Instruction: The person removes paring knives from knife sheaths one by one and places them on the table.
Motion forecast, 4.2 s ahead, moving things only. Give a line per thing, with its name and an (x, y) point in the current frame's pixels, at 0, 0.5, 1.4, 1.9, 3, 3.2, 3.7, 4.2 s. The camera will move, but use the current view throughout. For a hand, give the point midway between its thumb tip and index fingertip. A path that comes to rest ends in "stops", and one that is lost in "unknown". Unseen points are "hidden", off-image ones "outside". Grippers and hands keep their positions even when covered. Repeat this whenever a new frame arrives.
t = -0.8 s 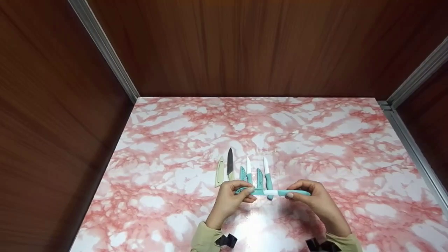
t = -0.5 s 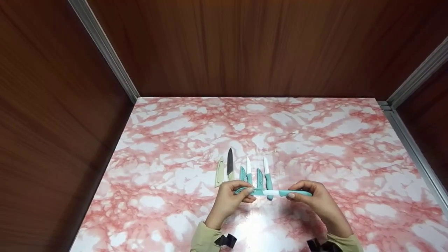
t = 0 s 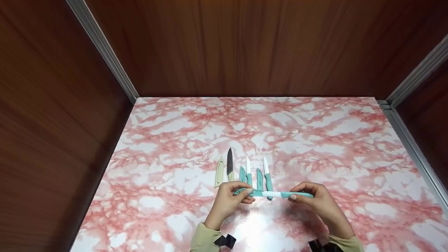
teal-handled paring knife with white blade: (285, 195) (286, 197) (285, 202) (289, 200) (292, 195) (293, 193) stops
teal knife sheath: (249, 193) (249, 194) (249, 195) (248, 195) (249, 194) (251, 194) (258, 192) (268, 193)
left hand: (256, 187) (257, 189) (258, 191) (255, 190) (255, 192) (257, 193) (264, 192) (271, 188)

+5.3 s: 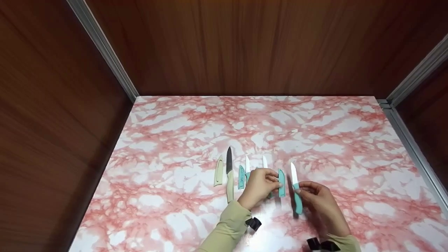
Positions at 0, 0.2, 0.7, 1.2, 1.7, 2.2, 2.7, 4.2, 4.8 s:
teal-handled paring knife with white blade: (296, 187) (296, 184) (295, 180) (290, 179) (289, 177) stops
right hand: (299, 185) (300, 182) (299, 176) (294, 174) stops

